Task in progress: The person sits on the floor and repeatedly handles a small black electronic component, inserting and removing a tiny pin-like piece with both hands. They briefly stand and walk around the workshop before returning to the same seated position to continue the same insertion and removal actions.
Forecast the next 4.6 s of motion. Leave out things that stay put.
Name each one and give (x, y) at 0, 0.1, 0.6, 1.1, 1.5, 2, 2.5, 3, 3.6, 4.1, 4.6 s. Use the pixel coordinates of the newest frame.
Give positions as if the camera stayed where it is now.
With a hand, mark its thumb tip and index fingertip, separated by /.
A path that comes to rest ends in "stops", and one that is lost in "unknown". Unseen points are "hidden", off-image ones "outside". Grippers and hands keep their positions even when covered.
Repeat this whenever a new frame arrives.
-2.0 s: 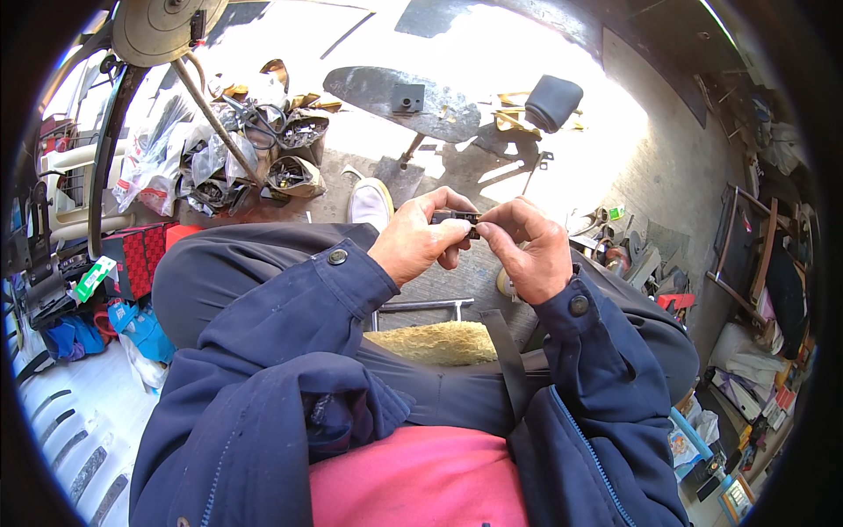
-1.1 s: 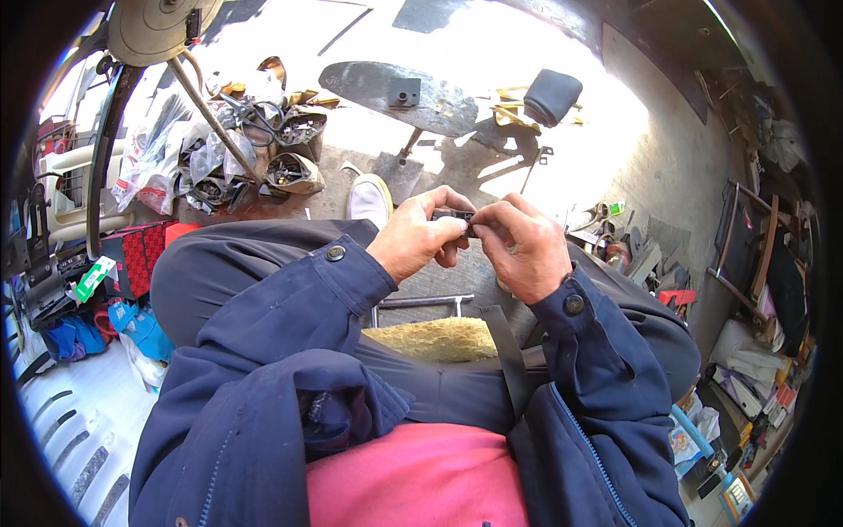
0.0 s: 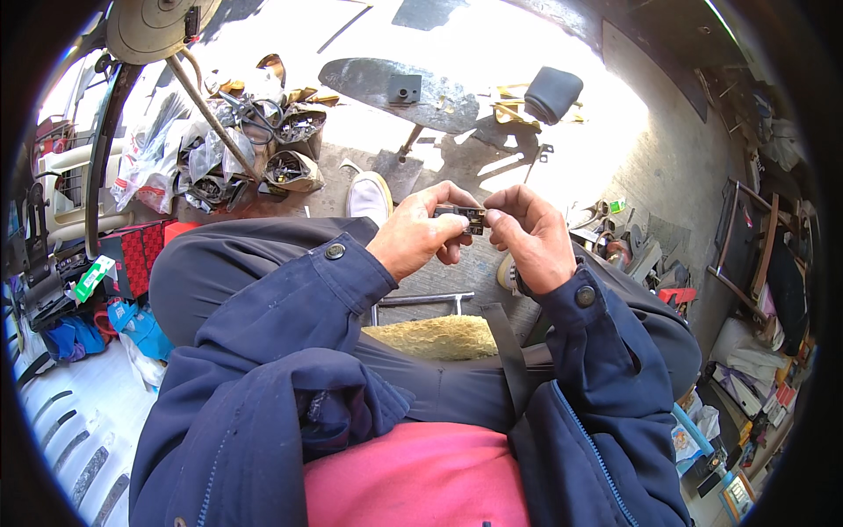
tiny silver metal piece: hidden hidden hidden hidden hidden hidden hidden hidden hidden (480, 101) (486, 174)
right hand: (492, 216)/(487, 210) (495, 212)/(488, 205) (484, 224)/(481, 204) (488, 219)/(479, 202) (486, 222)/(478, 201) (486, 223)/(477, 203) (496, 189)/(493, 177) (476, 119)/(484, 96) (463, 104)/(472, 95) (483, 108)/(482, 100) (501, 171)/(492, 167)

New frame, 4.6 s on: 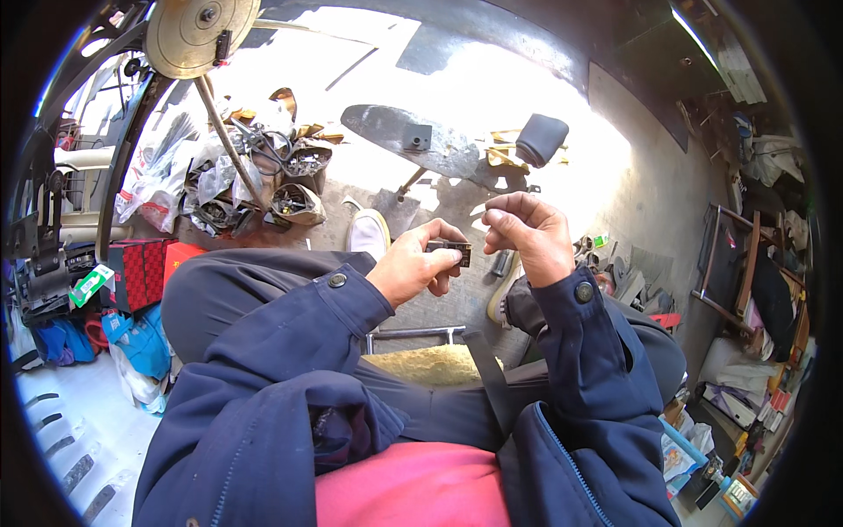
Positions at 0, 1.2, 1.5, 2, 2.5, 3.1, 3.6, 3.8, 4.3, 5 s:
small black buckle-like component: (452, 250) (471, 255) stops
tiny silver metal piece: (482, 213) (495, 257) (489, 257) (493, 256) (492, 258) (491, 256) (494, 256) (493, 256) (487, 254) (483, 255)
left hand: (457, 253)/(463, 245) (474, 258)/(481, 250) (474, 257)/(480, 251) (475, 258)/(480, 251) (474, 258)/(479, 251) stops
right hand: (495, 211)/(487, 207) (506, 259)/(495, 248) (504, 260)/(491, 256) (507, 259)/(492, 247) (502, 262)/(488, 248) (505, 257)/(489, 249) stops

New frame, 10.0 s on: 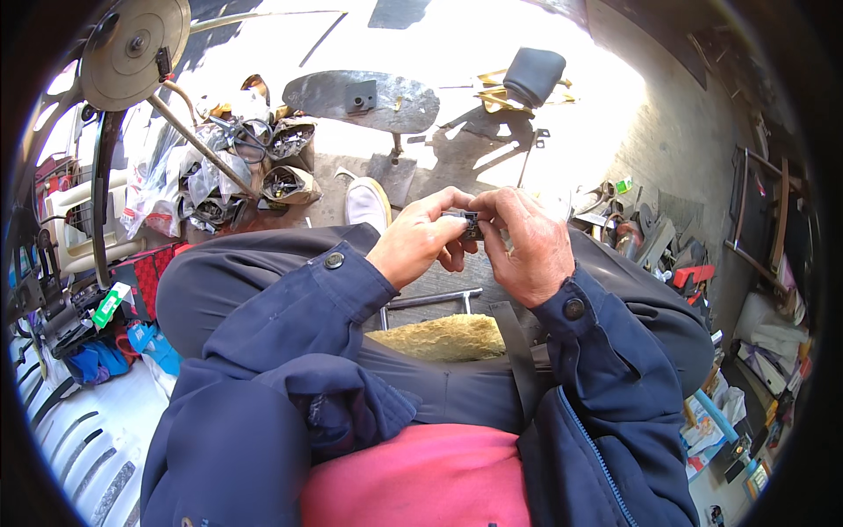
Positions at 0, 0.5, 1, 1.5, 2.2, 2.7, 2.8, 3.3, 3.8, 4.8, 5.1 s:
left hand: (464, 221)/(478, 215) (465, 220)/(476, 220) (465, 222)/(477, 221) (465, 221)/(477, 219) (466, 221)/(478, 221) (465, 224)/(478, 222) (464, 224)/(478, 219) (462, 219)/(478, 207) (463, 221)/(478, 198) stops

